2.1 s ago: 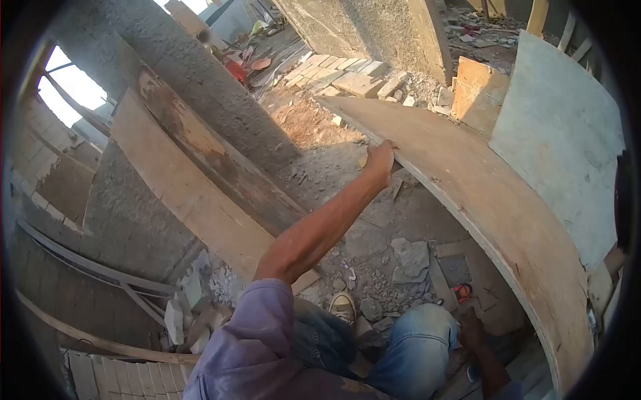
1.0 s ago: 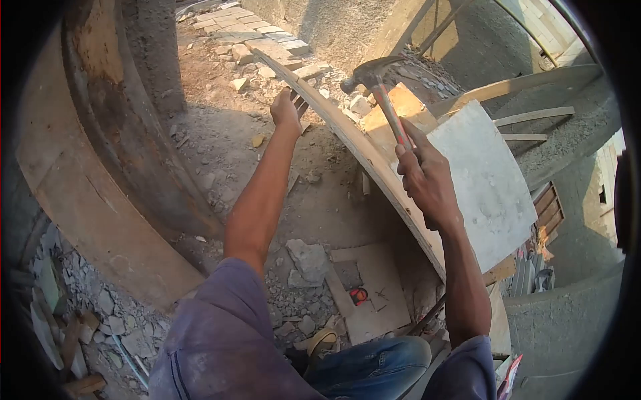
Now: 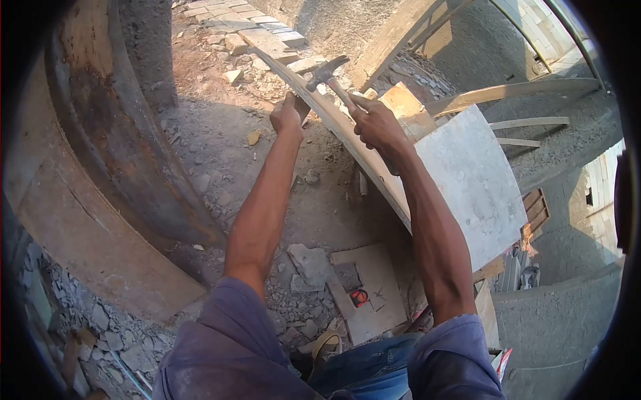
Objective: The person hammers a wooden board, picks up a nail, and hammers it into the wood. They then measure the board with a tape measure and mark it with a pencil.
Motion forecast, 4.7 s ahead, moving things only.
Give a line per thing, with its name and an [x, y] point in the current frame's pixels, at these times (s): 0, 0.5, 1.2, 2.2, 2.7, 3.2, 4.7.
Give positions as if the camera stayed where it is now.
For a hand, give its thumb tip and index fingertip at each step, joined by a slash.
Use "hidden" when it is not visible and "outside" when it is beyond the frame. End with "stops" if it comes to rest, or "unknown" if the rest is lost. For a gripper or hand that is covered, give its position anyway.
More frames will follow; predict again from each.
large plywood board: [343, 130] [399, 209] [399, 209] [399, 209] [425, 265] [425, 262] [423, 257]
claw hammer: [343, 95] [464, 224] [501, 302] [533, 338] [507, 320] [498, 321] [494, 323]
left hand: [290, 94]/[296, 95] [277, 137]/[278, 143] [385, 303]/[380, 282] [450, 351]/[459, 328] [457, 307]/[469, 307] [457, 307]/[468, 307] [458, 310]/[463, 309]
right hand: [351, 108]/[349, 101] [461, 234]/[455, 222] [497, 318]/[487, 307] [534, 338]/[533, 334] [506, 326]/[505, 323] [497, 329]/[495, 329] [494, 328]/[493, 327]

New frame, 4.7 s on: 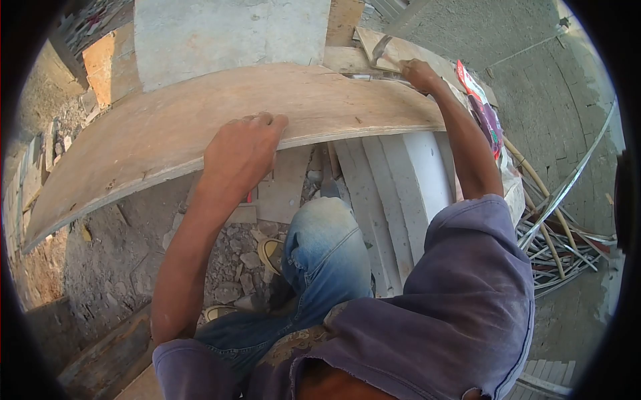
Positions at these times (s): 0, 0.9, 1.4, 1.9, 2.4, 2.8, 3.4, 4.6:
large plywood board: [225, 110] [229, 109] [224, 110] [224, 114] [316, 125] [313, 129] [192, 133] [229, 101]
claw hammer: [395, 62] [390, 74] [392, 65] [386, 74] [387, 70] [390, 71] [384, 73] [331, 39]
left hand: [265, 142]/[271, 132] [266, 140]/[273, 130] [266, 139]/[272, 128] [267, 139]/[272, 131] [254, 151]/[256, 144] [259, 141]/[262, 132] [259, 139]/[269, 124] [250, 166]/[266, 114]
right hand: [399, 66]/[400, 66] [401, 79]/[402, 82] [397, 69]/[398, 68] [396, 78]/[395, 76] [392, 75]/[394, 74] [385, 71]/[388, 72] [391, 77]/[397, 82] [333, 43]/[335, 47]

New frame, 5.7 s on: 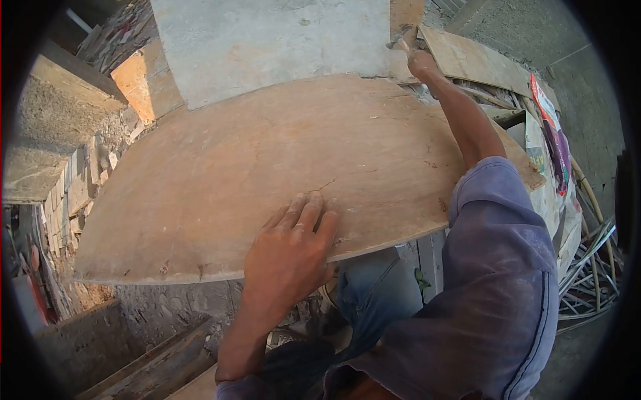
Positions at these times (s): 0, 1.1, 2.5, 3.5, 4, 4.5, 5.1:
large plywood board: [290, 170] [258, 176] [198, 239] [204, 268] [181, 284] [234, 245] [224, 153]
claw hammer: [407, 49] [386, 72] [453, 287] [425, 265] [564, 42] [544, 94] [364, 219]
left hand: [323, 257]/[329, 213] [324, 255]/[332, 210] [323, 284]/[314, 242] [147, 281]/[124, 272] [22, 245]/[20, 212] [46, 165]/[51, 158] [90, 86]/[69, 75]
right hand: [409, 67]/[404, 63] [396, 77]/[395, 75] [460, 260]/[489, 246] [452, 242]/[469, 232] unknown

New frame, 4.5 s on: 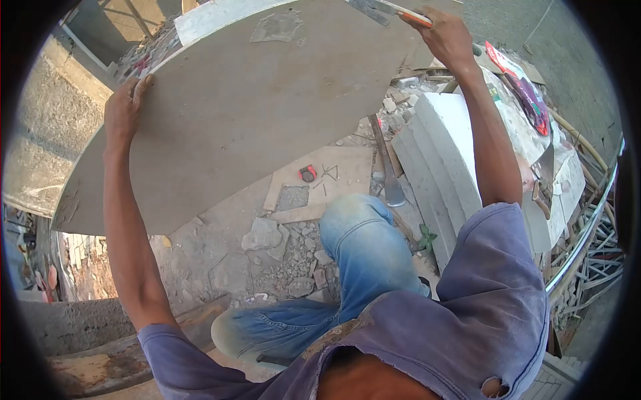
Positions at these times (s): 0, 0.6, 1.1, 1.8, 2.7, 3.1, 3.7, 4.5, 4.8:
claw hammer: [406, 14] [359, 173] [363, 127] [363, 128] [364, 120] [363, 119] [369, 128] [362, 118] [360, 116]
left hand: [150, 77]/[141, 87] [170, 60]/[149, 56] [169, 57]/[145, 37] [171, 53]/[143, 59] [180, 57]/[149, 62] [163, 65]/[135, 66] [175, 64]/[148, 58] [187, 58]/[158, 61] [187, 58]/[156, 58]
right hand: [409, 21]/[417, 12] [361, 181]/[373, 188] [362, 133]/[374, 141] [364, 132]/[368, 142] [366, 120]/[373, 133] [363, 121]/[374, 135] [369, 128]/[380, 145] [363, 118]/[379, 126] [363, 116]/[376, 128]

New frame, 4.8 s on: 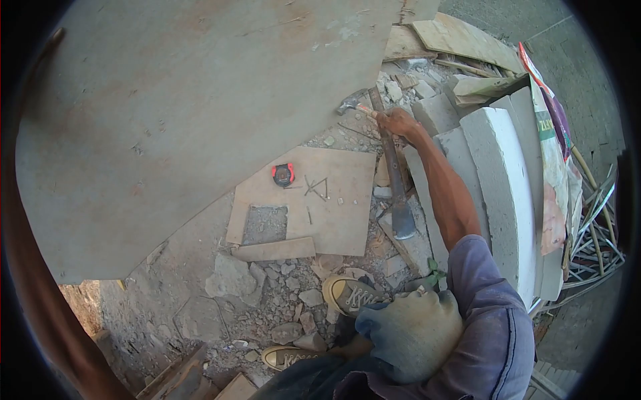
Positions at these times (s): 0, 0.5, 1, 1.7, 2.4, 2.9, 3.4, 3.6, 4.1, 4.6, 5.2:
large plywood board: [195, 110] [167, 131] [149, 145] [175, 132] [184, 126] [185, 146] [186, 161] [186, 161] [199, 118] [219, 83] [171, 72]
claw hammer: [369, 111] [371, 107] [375, 108] [366, 122] [360, 130] [352, 176] [341, 225] [341, 225] [341, 225] [341, 222] [351, 180]
right hand: [372, 112]/[387, 130] [374, 108]/[388, 117] [375, 111]/[396, 121] [363, 121]/[370, 143] [356, 133]/[362, 155] unknown

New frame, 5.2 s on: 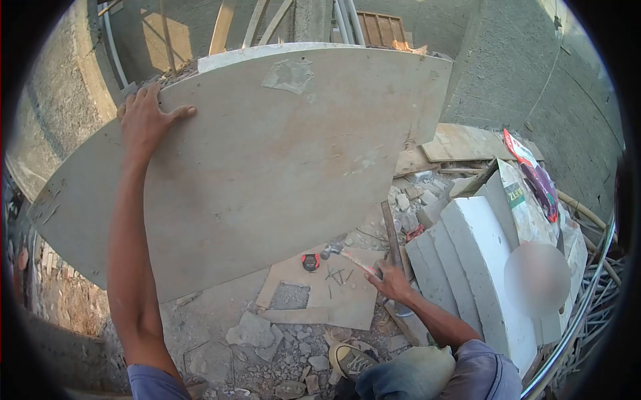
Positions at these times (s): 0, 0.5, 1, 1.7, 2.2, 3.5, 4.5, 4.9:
large plywood board: [265, 170] [224, 175] [254, 164] [290, 163] [289, 165] [269, 177] [273, 174] [280, 175]
claw hammer: [361, 265] [420, 150] [433, 170] [432, 163] [428, 158] [415, 175] [424, 178] [436, 191]
left hand: [191, 113]/[154, 87] [206, 100]/[177, 91] [217, 95]/[196, 89] [222, 93]/[197, 84] [224, 94]/[197, 82] [229, 98]/[189, 90] [226, 93]/[188, 80] [224, 97]/[187, 87]
right hand: [368, 277]/[378, 269] [434, 159]/[442, 154] [446, 178]/[452, 170] [445, 169]/[449, 159] [439, 166]/[445, 168] [414, 190]/[419, 200] [427, 191]/[437, 192] [443, 206]/[450, 205]

